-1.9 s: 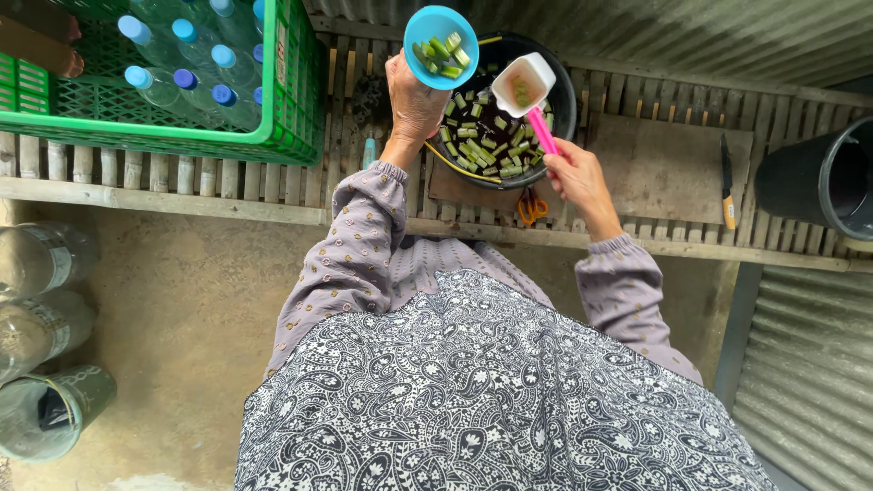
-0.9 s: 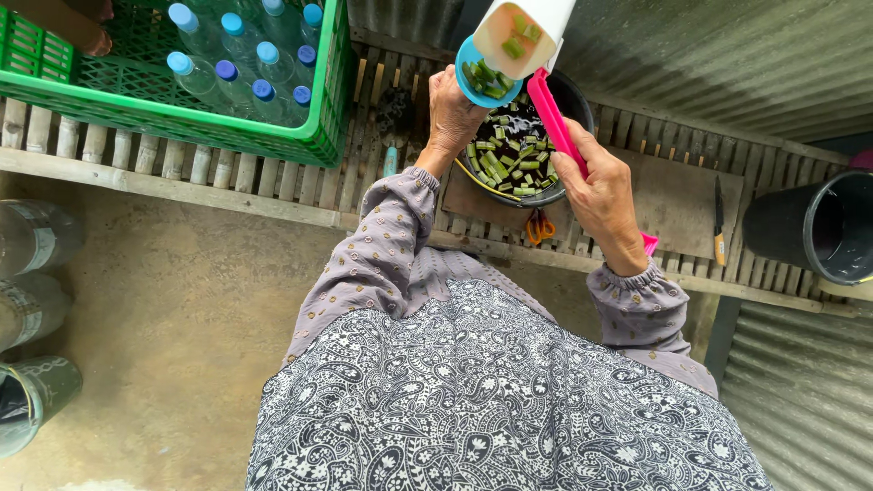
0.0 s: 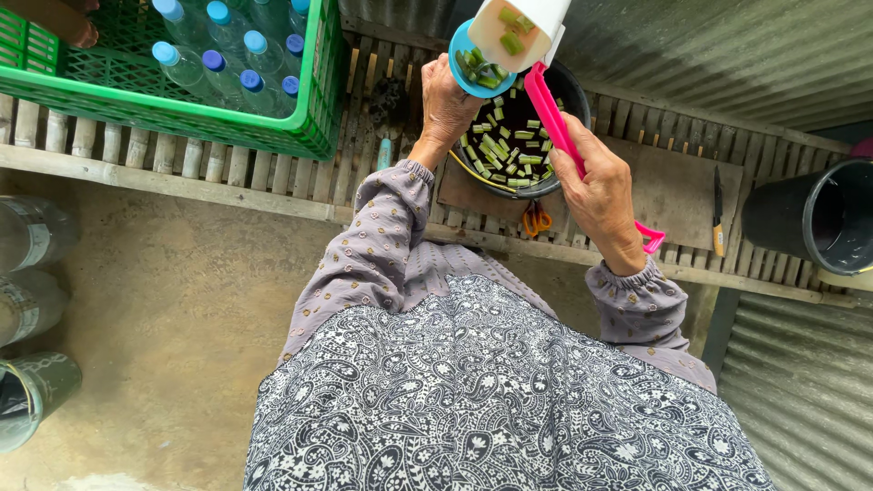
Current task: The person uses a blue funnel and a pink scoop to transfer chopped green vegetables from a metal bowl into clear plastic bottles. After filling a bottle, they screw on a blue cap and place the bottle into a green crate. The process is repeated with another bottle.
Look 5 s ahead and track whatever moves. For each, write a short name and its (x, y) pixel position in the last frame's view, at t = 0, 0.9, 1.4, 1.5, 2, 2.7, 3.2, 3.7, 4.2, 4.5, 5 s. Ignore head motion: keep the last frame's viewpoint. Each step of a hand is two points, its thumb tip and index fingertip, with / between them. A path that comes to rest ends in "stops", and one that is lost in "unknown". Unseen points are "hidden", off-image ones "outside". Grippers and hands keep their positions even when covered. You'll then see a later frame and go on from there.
white scoop with pink handle: (533, 71) (533, 70) (534, 69) (534, 69) (535, 70) (538, 69) (543, 69) (517, 134) (547, 110) (569, 71) (534, 73)
left hand: (498, 82)/(482, 71) (497, 81)/(481, 73) (497, 80)/(482, 73) (497, 81)/(483, 73) (497, 80)/(482, 71) (499, 82)/(482, 71) (496, 80)/(479, 71) (482, 89)/(470, 77) (480, 82)/(470, 71) (490, 86)/(474, 73) (493, 88)/(476, 78)
right hand: (553, 150)/(564, 108) (551, 152)/(562, 111) (551, 152)/(561, 111) (551, 152)/(562, 111) (553, 151)/(565, 111) (555, 149)/(568, 111) (561, 152)/(566, 117) (527, 168)/(529, 163) (561, 163)/(557, 145) (587, 153)/(586, 123) (556, 155)/(561, 114)

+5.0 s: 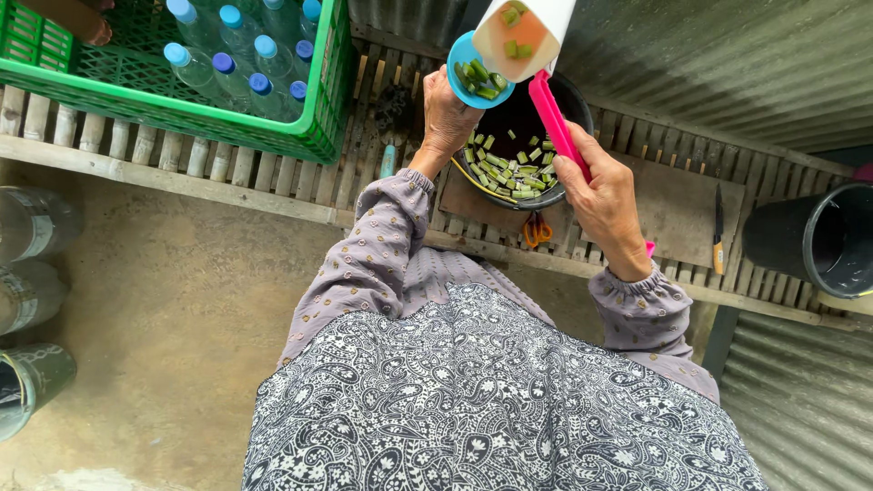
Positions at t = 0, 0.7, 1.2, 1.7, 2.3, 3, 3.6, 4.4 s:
white scoop with pink handle: (537, 78) (534, 80) (533, 80) (532, 82) (532, 84) (531, 84) (532, 83) (578, 84)
right hand: (558, 158)/(563, 118) (552, 159)/(560, 118) (551, 160)/(561, 120) (551, 162)/(559, 122) (549, 163)/(559, 124) (550, 163)/(559, 123) (549, 161)/(559, 122) (576, 155)/(586, 124)

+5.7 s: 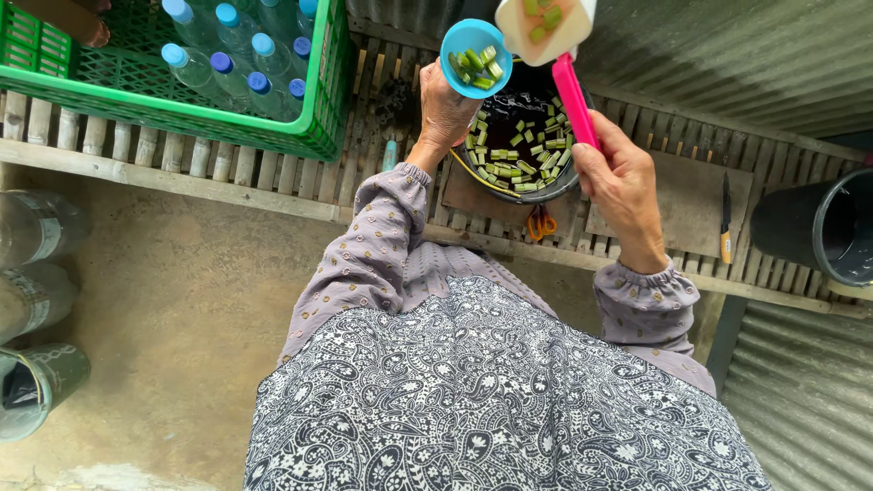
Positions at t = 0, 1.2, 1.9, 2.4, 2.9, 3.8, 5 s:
white scoop with pink handle: (561, 63) (531, 72) (530, 74) (528, 76) (527, 77) (530, 136) (535, 69)
right hand: (578, 147)/(581, 110) (550, 153)/(561, 110) (548, 154)/(559, 113) (547, 155)/(557, 115) (546, 155)/(556, 116) (542, 174)/(541, 160) (555, 153)/(557, 114)

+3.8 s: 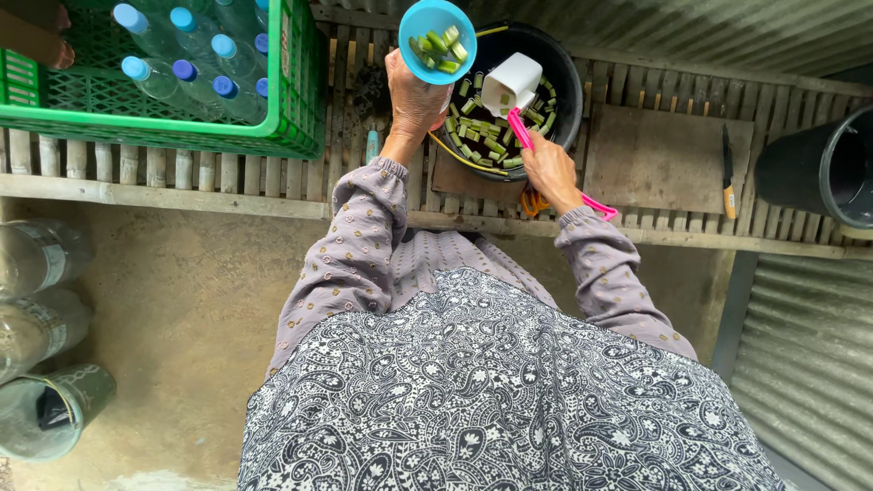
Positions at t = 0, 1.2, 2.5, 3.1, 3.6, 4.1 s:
white scoop with pink handle: (514, 109) (502, 38) (497, 49) stops
right hand: (530, 147)/(528, 133) (532, 126)/(532, 84) (521, 132)/(528, 87) stops

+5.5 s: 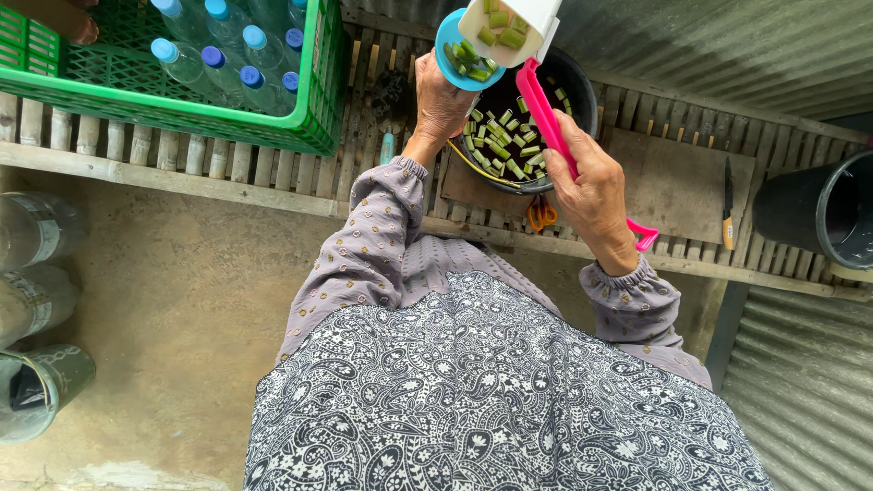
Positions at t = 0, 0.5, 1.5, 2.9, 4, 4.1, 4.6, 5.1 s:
white scoop with pink handle: (527, 65) (573, 71) (576, 73) (527, 64) (525, 68) (525, 68) (521, 71) (519, 72)
right hand: (547, 151)/(558, 109) (574, 142)/(576, 114) (591, 153)/(589, 122) (547, 148)/(553, 109) (544, 154)/(552, 110) stops

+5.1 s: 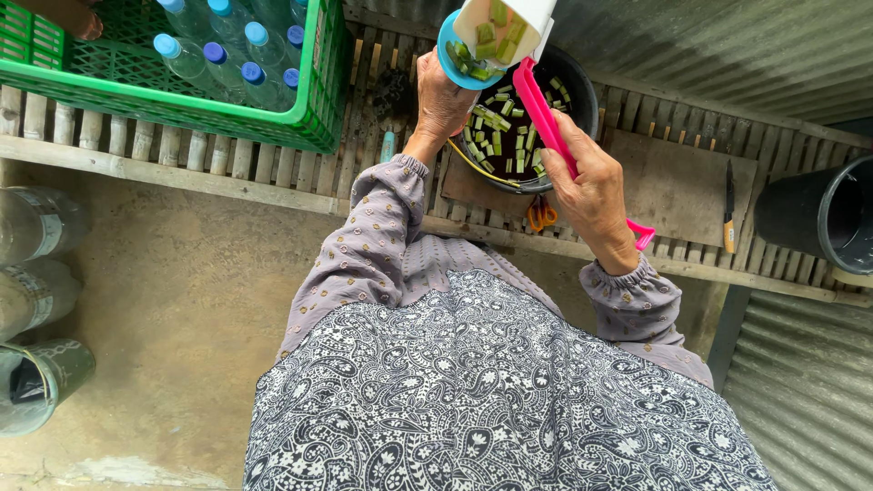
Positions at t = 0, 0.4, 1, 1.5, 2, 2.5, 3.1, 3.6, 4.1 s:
white scoop with pink handle: (524, 65) (525, 66) (525, 68) (525, 71) (572, 76) (530, 128) (569, 64) (530, 63) (526, 66)
right hand: (544, 149)/(554, 108) (545, 151)/(555, 108) (544, 150)/(555, 110) (545, 153)/(555, 113) (572, 148)/(576, 122) (540, 170)/(538, 158) (585, 151)/(586, 115) (547, 145)/(559, 103) (543, 149)/(556, 106)

